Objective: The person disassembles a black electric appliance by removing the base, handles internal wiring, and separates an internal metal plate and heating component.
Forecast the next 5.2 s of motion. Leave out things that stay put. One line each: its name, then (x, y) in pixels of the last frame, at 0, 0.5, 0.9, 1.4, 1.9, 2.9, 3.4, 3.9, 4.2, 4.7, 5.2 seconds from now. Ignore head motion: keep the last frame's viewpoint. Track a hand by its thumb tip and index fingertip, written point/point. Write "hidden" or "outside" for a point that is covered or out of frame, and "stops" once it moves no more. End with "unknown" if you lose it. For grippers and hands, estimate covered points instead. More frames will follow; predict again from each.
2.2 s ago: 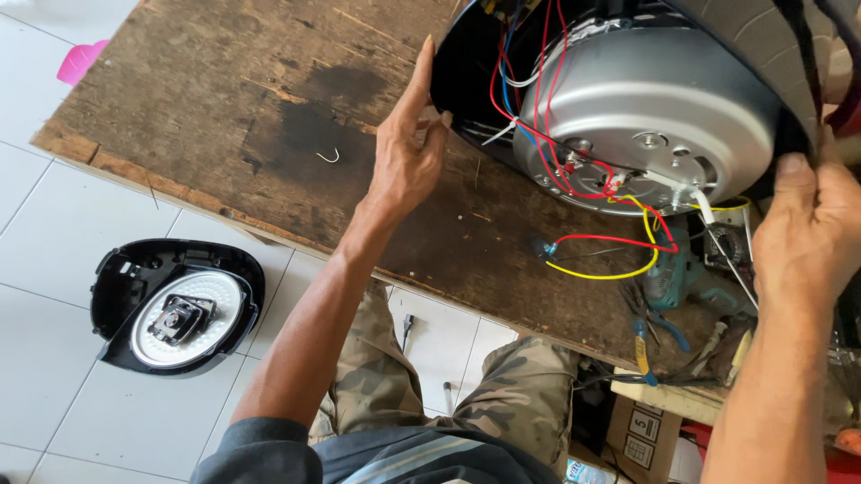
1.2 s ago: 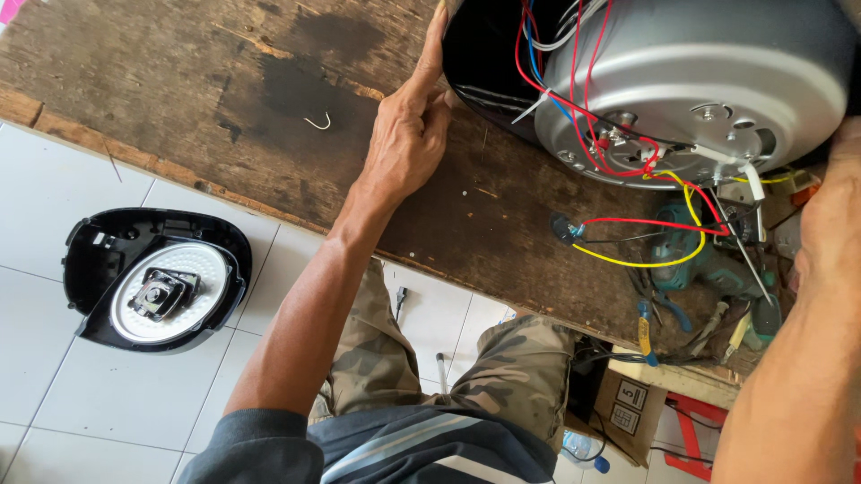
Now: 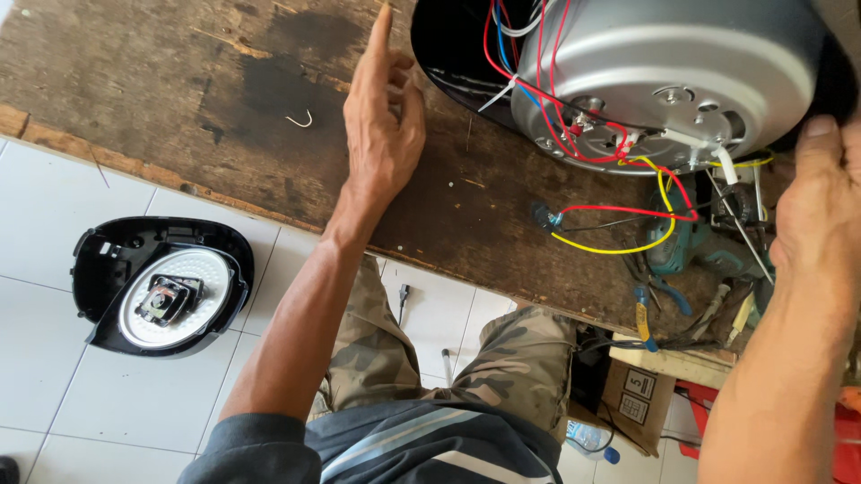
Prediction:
black rice cooker body with metal inner pot: (632, 54) (635, 50) (639, 46) (629, 56) (631, 55) (606, 32) outside outside outside (606, 10) (621, 26)
left hand: (403, 99)/(388, 29) (504, 66)/(511, 22) (511, 60)/(519, 36) (484, 71)/(488, 68) (489, 85)/(485, 90) (498, 101)/(498, 110) (518, 135)/(517, 112) (508, 132)/(513, 107) (505, 139)/(511, 108) (514, 141)/(517, 131) (457, 122)/(469, 103)
right hand: (821, 130)/(836, 82) (820, 132)/(807, 115) (824, 125)/(806, 105) (810, 138)/(805, 102) (808, 138)/(789, 125) (757, 184)/(718, 181) (641, 206)/(663, 165) (641, 221)/(678, 169) (637, 219)/(677, 167) (629, 215)/(670, 173) (649, 214)/(680, 169)

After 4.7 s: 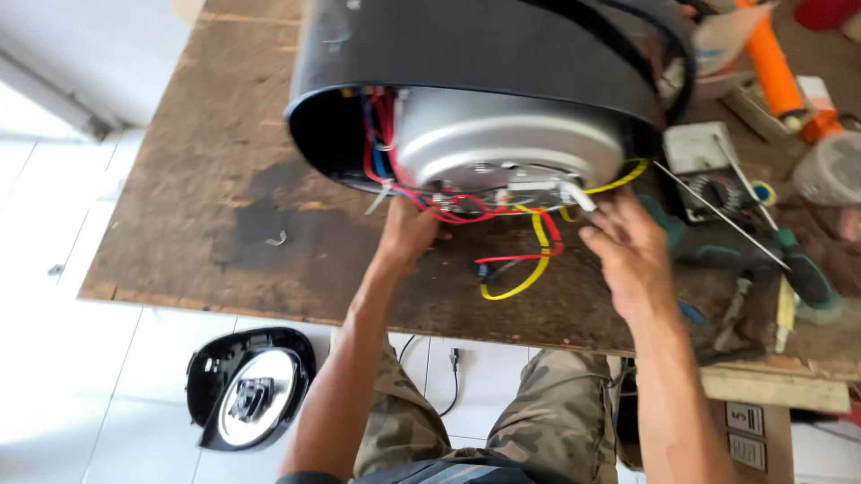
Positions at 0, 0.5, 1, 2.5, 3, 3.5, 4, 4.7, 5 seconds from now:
black rice cooker body with metal inner pot: (482, 87) (495, 96) (470, 83) (491, 94) (534, 117) (531, 96) (534, 126) (533, 122) (535, 115)
black power socket with red and yellow leads: (483, 272) (483, 272) (483, 272) (483, 272) (483, 272) (483, 272) (518, 283) (573, 264) (573, 264)
left hand: (452, 206)/(453, 198) (350, 220)/(351, 205) (322, 96)/(289, 24) (392, 164)/(320, 52) (443, 211)/(382, 31) (456, 133)/(400, 1) (484, 125)/(421, 45) (488, 130)/(422, 41) (491, 135)/(430, 46)
right hand: (581, 239)/(608, 190) (583, 236)/(597, 188) (704, 156)/(708, 103) unknown

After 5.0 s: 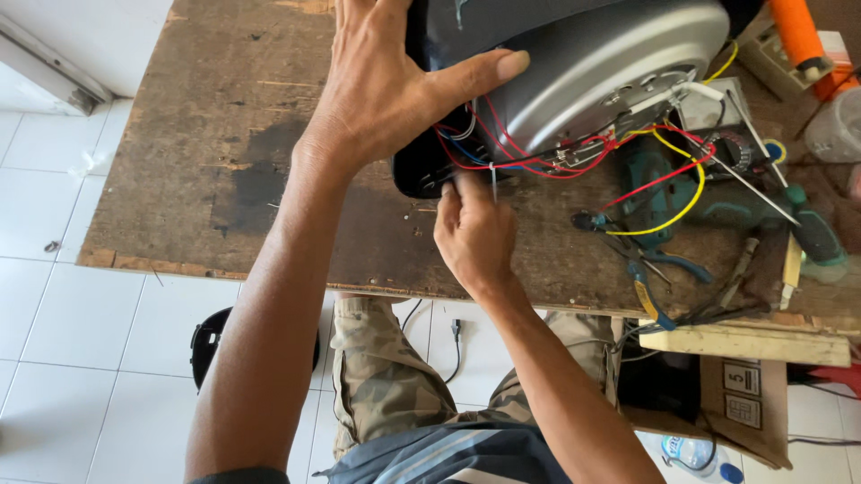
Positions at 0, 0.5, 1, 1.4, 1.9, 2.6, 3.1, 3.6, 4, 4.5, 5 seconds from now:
black rice cooker body with metal inner pot: (558, 56) (560, 68) (561, 67) (563, 67) (558, 62) (548, 62) (521, 85) stops
thin red wire with small end component: hidden hidden hidden hidden (468, 219) (689, 254) (721, 301) (654, 304) (639, 298) (607, 290) (589, 289)
left hand: (515, 74)/outside (512, 75)/outside (507, 78)/outside (507, 77)/outside (506, 74)/outside (504, 106)/outside (509, 164)/(434, 55) (593, 354)/(592, 343) (573, 339)/(579, 325) (574, 327)/(566, 331) (559, 327)/(556, 306)
right hand: (448, 199)/(454, 159) (447, 162)/(438, 155) (451, 158)/(453, 153) (447, 161)/(457, 158) (485, 207)/(483, 214) (696, 294)/(694, 281) (738, 345)/(727, 307) (651, 333)/(660, 283) (611, 335)/(618, 304) (572, 340)/(570, 332) (560, 338)/(555, 348)

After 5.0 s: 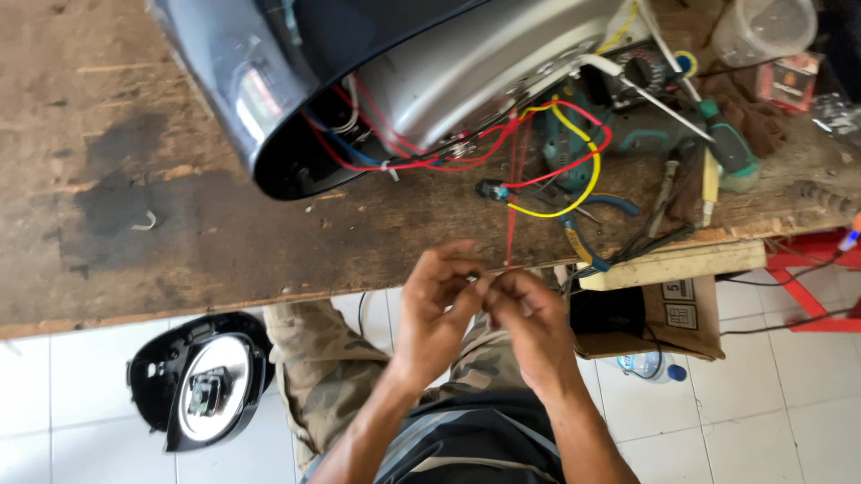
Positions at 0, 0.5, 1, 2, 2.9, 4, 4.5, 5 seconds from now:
thin red wire with small end component: (510, 242) (497, 240) (458, 205) (453, 199) (455, 199) (455, 200) (448, 199) (447, 200)
gray multimeter probe: hidden hidden hidden hidden hidden (837, 275) (810, 341) (482, 293)
black multimeter probe: hidden hidden hidden hidden hidden outside (845, 448) (515, 262)
screwdriver with green and black handle: (727, 138) (727, 138) (727, 133) (743, 127) stops
left hand: (485, 289)/(479, 268) (475, 308)/(479, 307) (455, 244)/(447, 246) (455, 249)/(454, 245) (460, 270)/(454, 247) (459, 267)/(458, 249) (455, 266)/(456, 249) (467, 279)/(457, 245)
right hand: (490, 299)/(487, 309) (485, 292)/(483, 263) (729, 163)/(736, 142) (676, 72)/(674, 86) (684, 245)/(680, 220) outside (787, 420)/(775, 322) (497, 286)/(485, 269)

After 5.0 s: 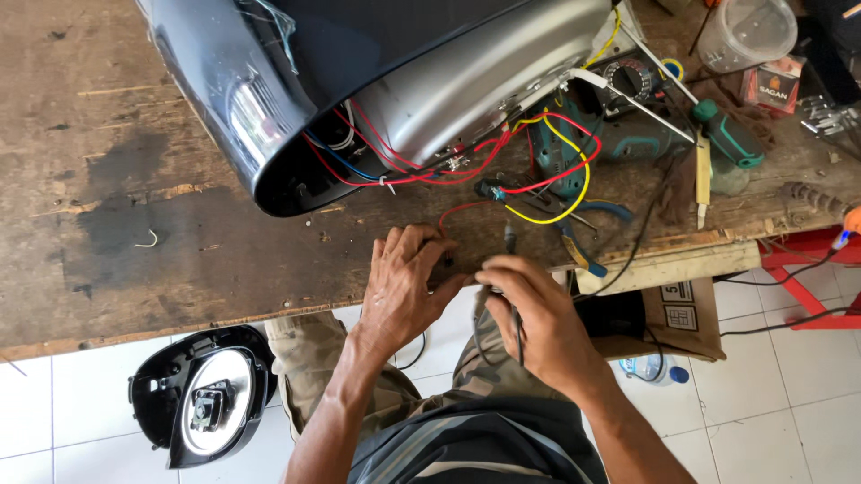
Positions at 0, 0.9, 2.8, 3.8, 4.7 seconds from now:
thin red wire with small end component: (445, 215) (482, 244) (482, 244) (482, 244) (447, 224)
gray multimeter probe: (482, 307) (796, 359) outside (379, 357) (392, 312)
black multimeter probe: (513, 276) (805, 368) outside (506, 276) (468, 256)
left hand: (467, 291)/(456, 258) (599, 396)/(603, 339) outside (411, 325)/(417, 300) (440, 300)/(439, 286)
right hand: (496, 299)/(484, 282) (783, 354)/(799, 346) outside (490, 303)/(465, 269) (449, 252)/(440, 251)

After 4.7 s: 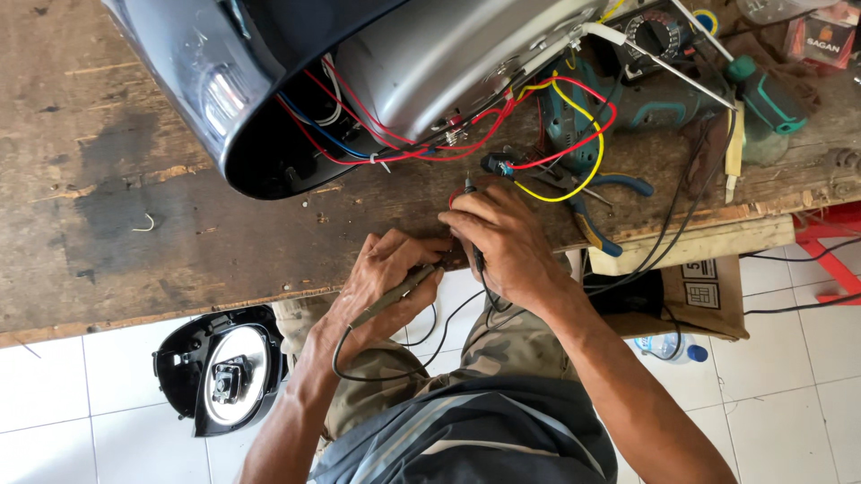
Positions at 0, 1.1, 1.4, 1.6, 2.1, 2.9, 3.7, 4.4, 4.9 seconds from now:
gray multimeter probe: (396, 294) (401, 301) (401, 302) (399, 299) (409, 298) (408, 304) (415, 298) (408, 295) (407, 296)
black multimeter probe: (475, 235) (510, 282) (508, 282) (507, 280) (507, 284) (511, 289) (510, 284) stops
right hand: (454, 231)/(445, 231) (484, 280)/(481, 266) (485, 276)/(478, 267) (484, 275)/(478, 266) (486, 279)/(479, 269) (483, 281)/(478, 274) (490, 286)/(485, 272) (483, 281)/(477, 271) (482, 281)/(476, 272)

